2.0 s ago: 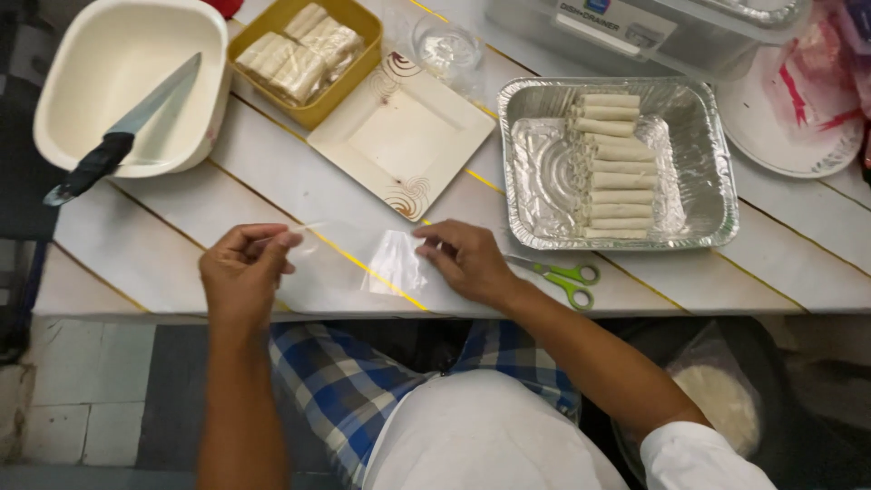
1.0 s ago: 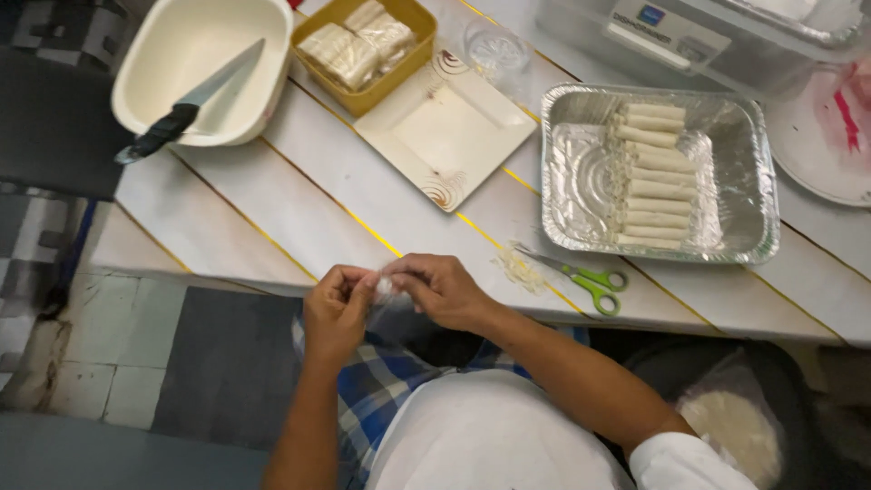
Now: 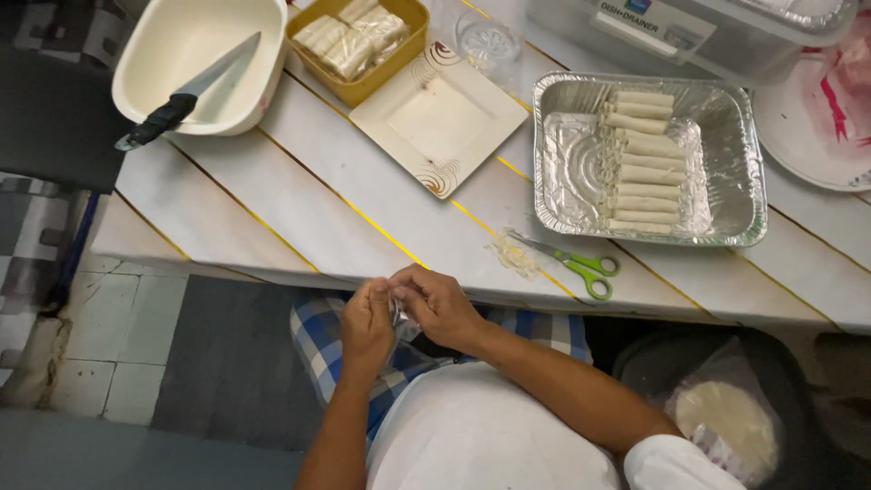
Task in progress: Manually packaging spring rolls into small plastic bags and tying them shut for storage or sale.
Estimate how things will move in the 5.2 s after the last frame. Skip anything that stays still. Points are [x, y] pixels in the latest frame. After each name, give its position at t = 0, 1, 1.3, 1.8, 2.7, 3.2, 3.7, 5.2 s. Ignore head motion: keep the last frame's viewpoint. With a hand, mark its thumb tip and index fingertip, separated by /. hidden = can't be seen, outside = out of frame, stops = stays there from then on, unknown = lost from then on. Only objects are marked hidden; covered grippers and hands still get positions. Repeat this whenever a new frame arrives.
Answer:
small clear plastic bag: [400, 320] [410, 325] [406, 332] [395, 339] [414, 327] [423, 318] stops
left hand: [379, 280]/[393, 302] [395, 299]/[404, 318] [384, 301]/[393, 317] [369, 304]/[384, 317] [387, 289]/[401, 320] [406, 293]/[409, 298] [393, 286]/[401, 326] [406, 283]/[416, 310]
right hand: [392, 286]/[394, 298] [396, 313]/[417, 326] [400, 301]/[395, 304] [387, 315]/[380, 314] [407, 292]/[423, 315] [424, 279]/[427, 299] [418, 289]/[421, 307] [426, 290]/[434, 317]

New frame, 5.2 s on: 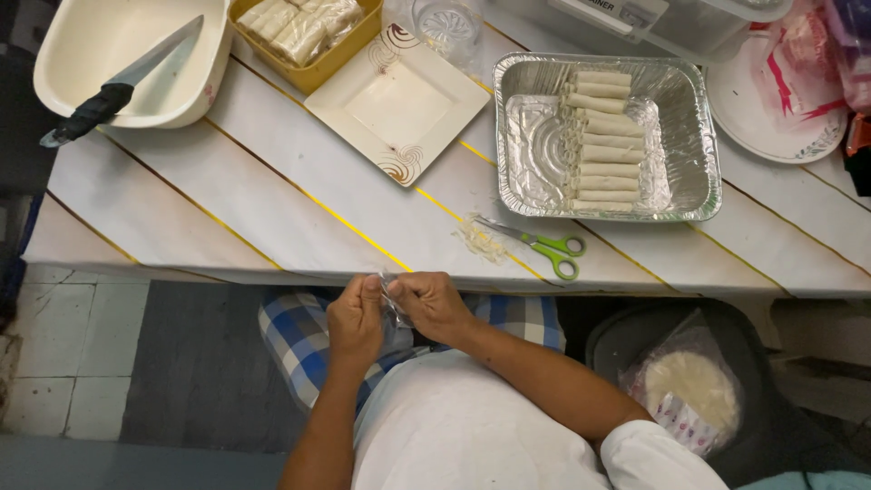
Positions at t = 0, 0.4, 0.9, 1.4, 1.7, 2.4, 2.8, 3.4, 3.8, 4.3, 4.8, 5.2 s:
small clear plastic bag: [393, 316] [381, 320] [382, 323] [390, 317] [387, 317] [386, 305] [389, 304] [393, 311] [403, 320] [411, 320] [411, 316] [408, 311]
left hand: [371, 276]/[383, 303] [370, 274]/[367, 306] [368, 276]/[370, 298] [394, 295]/[382, 301] [385, 289]/[387, 306] [371, 279]/[374, 300] [376, 283]/[380, 303] [376, 281]/[383, 289] [393, 280]/[392, 315] [391, 287]/[394, 297] [394, 283]/[387, 316] [389, 275]/[390, 284]
right hand: [392, 282]/[402, 309] [392, 276]/[397, 298] [387, 284]/[388, 296] [393, 271]/[390, 272] [389, 285]/[385, 274] [396, 288]/[393, 250] [394, 289]/[393, 260] [389, 284]/[390, 283] [393, 285]/[405, 312] [409, 273]/[431, 295] [411, 284]/[412, 297] [407, 280]/[410, 287]

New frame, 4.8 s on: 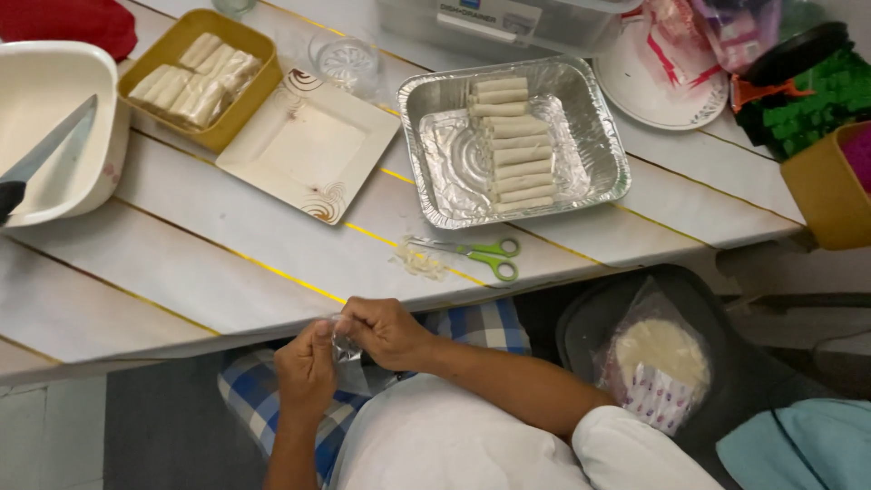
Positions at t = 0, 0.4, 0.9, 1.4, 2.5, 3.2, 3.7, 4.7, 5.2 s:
small clear plastic bag: [348, 355] [347, 350] [343, 347] [339, 354] [336, 346] [331, 345] [338, 341] [324, 340] [326, 343]
left hand: [324, 326]/[327, 360] [321, 319]/[325, 327] [328, 311]/[328, 340] [320, 315]/[321, 339] [323, 315]/[322, 335] [321, 331]/[295, 328] [322, 336]/[324, 335] [312, 335]/[310, 334] [337, 352]/[324, 357]
right hand: [340, 324]/[347, 336] [337, 321]/[343, 327] [335, 322]/[357, 333] [335, 310]/[360, 325] [336, 326]/[326, 313] [334, 319]/[357, 313] [335, 323]/[330, 325] [333, 336]/[345, 335] [327, 332]/[343, 353]

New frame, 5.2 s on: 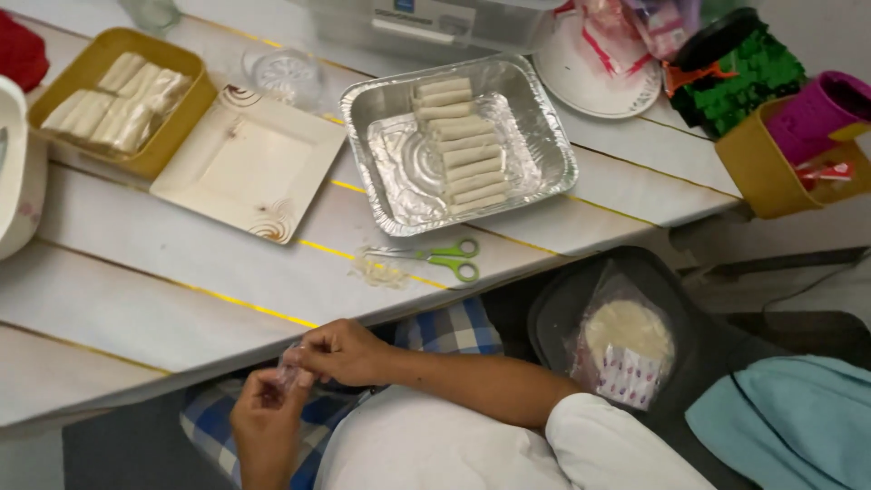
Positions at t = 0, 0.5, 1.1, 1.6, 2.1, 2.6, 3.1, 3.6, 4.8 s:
small clear plastic bag: [288, 367] [289, 374] [279, 373] [281, 372] [255, 360] [276, 326] [260, 339] [267, 334] [261, 340]
left hand: [302, 375]/[288, 382] [283, 376]/[274, 388] [266, 381]/[255, 384] [258, 384]/[244, 385] [262, 372]/[245, 385] [264, 372]/[262, 365] [302, 369]/[284, 362] [257, 360]/[248, 361] [255, 363]/[253, 359]
right hand: [287, 356]/[306, 376] [300, 368]/[309, 372] [300, 396]/[305, 377] [289, 356]/[308, 357] [276, 384]/[288, 367] [275, 336]/[297, 338] [275, 320]/[293, 317] [295, 347]/[310, 347] [281, 363]/[288, 355]

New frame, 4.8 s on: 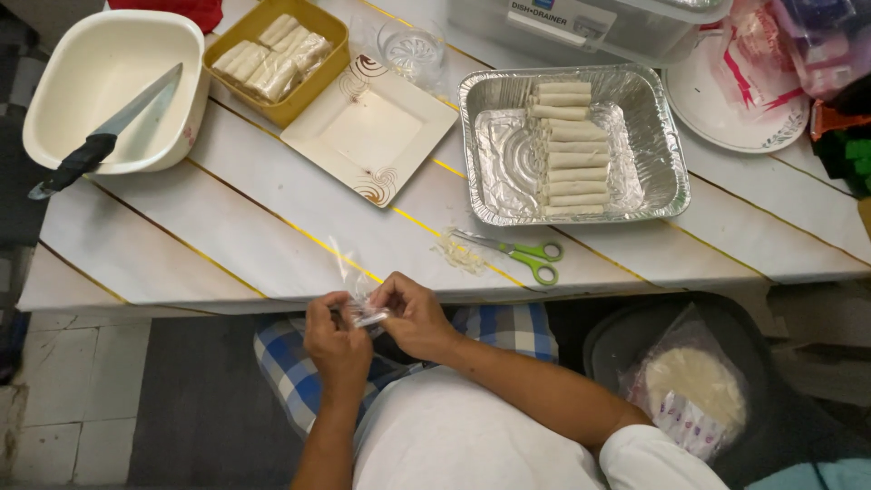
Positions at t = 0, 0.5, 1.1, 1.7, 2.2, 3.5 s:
small clear plastic bag: [354, 286] [371, 316] [371, 305] [387, 286] [388, 280] [374, 274]
left hand: [344, 305]/[344, 300] [363, 310]/[358, 311] [378, 312]/[366, 313] [363, 300]/[364, 290] [375, 294]/[365, 312] [353, 281]/[350, 306]
right hand: [366, 311]/[375, 305] [374, 311]/[379, 302] [383, 294]/[393, 296] [400, 293]/[401, 288] [392, 280]/[409, 297] [404, 291]/[397, 285]

